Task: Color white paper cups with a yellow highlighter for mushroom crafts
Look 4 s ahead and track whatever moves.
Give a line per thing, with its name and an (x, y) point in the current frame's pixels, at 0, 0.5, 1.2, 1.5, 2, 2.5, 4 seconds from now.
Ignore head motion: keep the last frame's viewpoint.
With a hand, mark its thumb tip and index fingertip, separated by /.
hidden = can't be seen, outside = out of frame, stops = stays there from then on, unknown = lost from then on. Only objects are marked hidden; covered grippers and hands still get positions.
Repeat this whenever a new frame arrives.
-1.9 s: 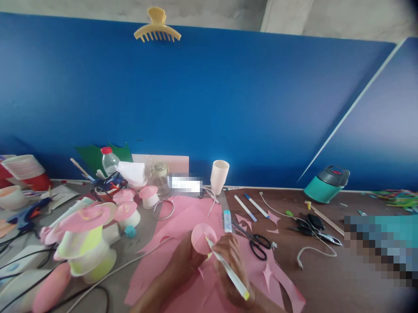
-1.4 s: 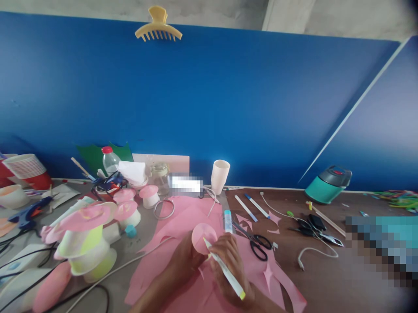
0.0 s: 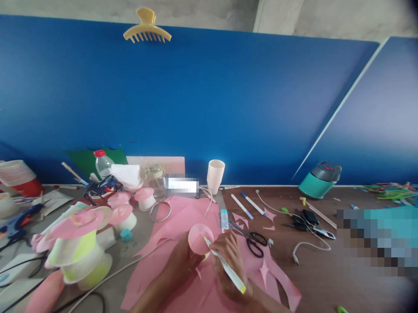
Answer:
yellow highlighter with white barrel: (227, 268) (226, 279) (229, 277) (224, 277) (231, 271) (230, 272) (222, 246)
left hand: (206, 250)/(204, 239) (206, 250)/(204, 241) (205, 251)/(203, 239) (205, 250)/(204, 242) (204, 252)/(203, 239) (204, 252)/(203, 239) (199, 245)/(184, 219)
right hand: (215, 254)/(208, 252) (213, 264)/(208, 263) (215, 262)/(209, 262) (212, 263)/(205, 262) (218, 257)/(212, 258) (218, 256)/(213, 258) (216, 244)/(217, 226)

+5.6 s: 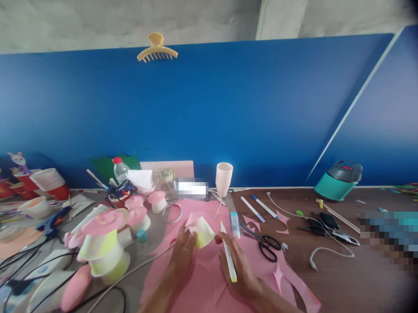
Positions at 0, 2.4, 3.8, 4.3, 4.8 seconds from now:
yellow highlighter with white barrel: (229, 255) (223, 252) (214, 242) (236, 240) (239, 248)
yellow-colored cup with pink mushroom cap: (201, 231) (71, 217) stops
white paper cup: (224, 173) (224, 173) (230, 164) (226, 193) (219, 237)
left hand: (193, 230)/(190, 220) (74, 175)/(90, 166) (223, 162)/(226, 163) unknown
right hand: (223, 253)/(218, 236) (220, 252)/(214, 239) (211, 245)/(207, 236) (227, 241)/(230, 223) (225, 247)/(233, 228)

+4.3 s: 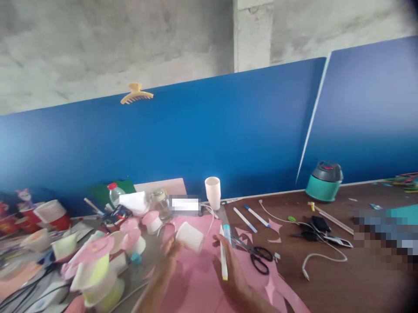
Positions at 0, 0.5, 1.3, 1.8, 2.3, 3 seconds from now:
yellow highlighter with white barrel: (223, 255) (225, 262) (218, 263) (222, 272) (217, 286) (216, 294)
white paper cup: (210, 208) (207, 252) (207, 261) (202, 259) stops
right hand: (215, 257)/(216, 238) (214, 263)/(219, 242) (210, 272)/(210, 247) (217, 272)/(212, 252) (214, 292)/(206, 263) (211, 293)/(201, 274)

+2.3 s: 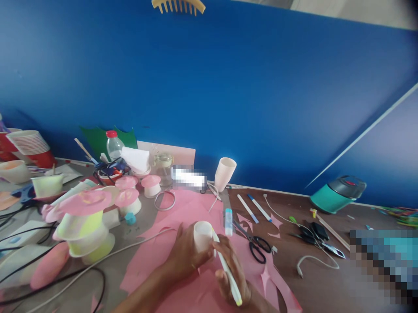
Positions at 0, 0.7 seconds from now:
yellow highlighter with white barrel: (227, 270) (228, 280)
right hand: (221, 275)/(216, 245) (221, 277)/(211, 255)

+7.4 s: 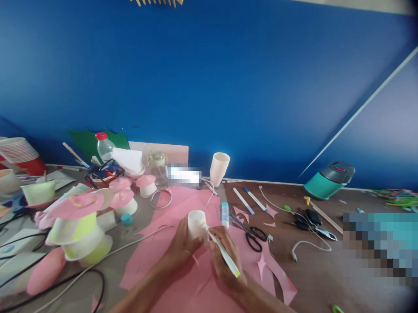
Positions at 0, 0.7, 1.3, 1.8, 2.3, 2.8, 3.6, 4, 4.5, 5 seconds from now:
yellow highlighter with white barrel: (224, 253) (222, 255) (214, 265) (213, 265) (219, 266) stops
right hand: (214, 243)/(209, 233) (215, 252)/(209, 231) (203, 259)/(196, 244) (202, 256)/(196, 243) (208, 255)/(202, 241) (207, 255)/(200, 242) (210, 254)/(206, 235) (209, 255)/(204, 236) (207, 256)/(203, 238) (208, 255)/(202, 239)

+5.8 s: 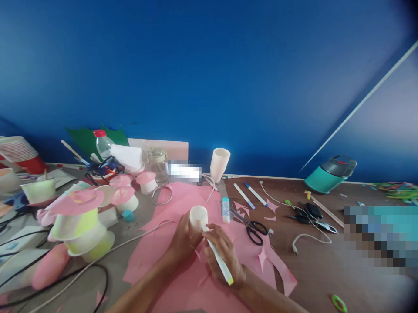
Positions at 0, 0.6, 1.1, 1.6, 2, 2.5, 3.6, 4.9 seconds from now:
yellow highlighter with white barrel: (219, 258) (222, 252) (223, 250) (221, 259) (218, 257) (223, 258) (223, 256) (218, 262)
right hand: (209, 249)/(203, 236) (213, 241)/(205, 230) (214, 239)/(208, 229) (210, 249)/(204, 237) (208, 248)/(201, 237) (212, 245)/(205, 234) (213, 244)/(207, 233) (209, 252)/(206, 233)

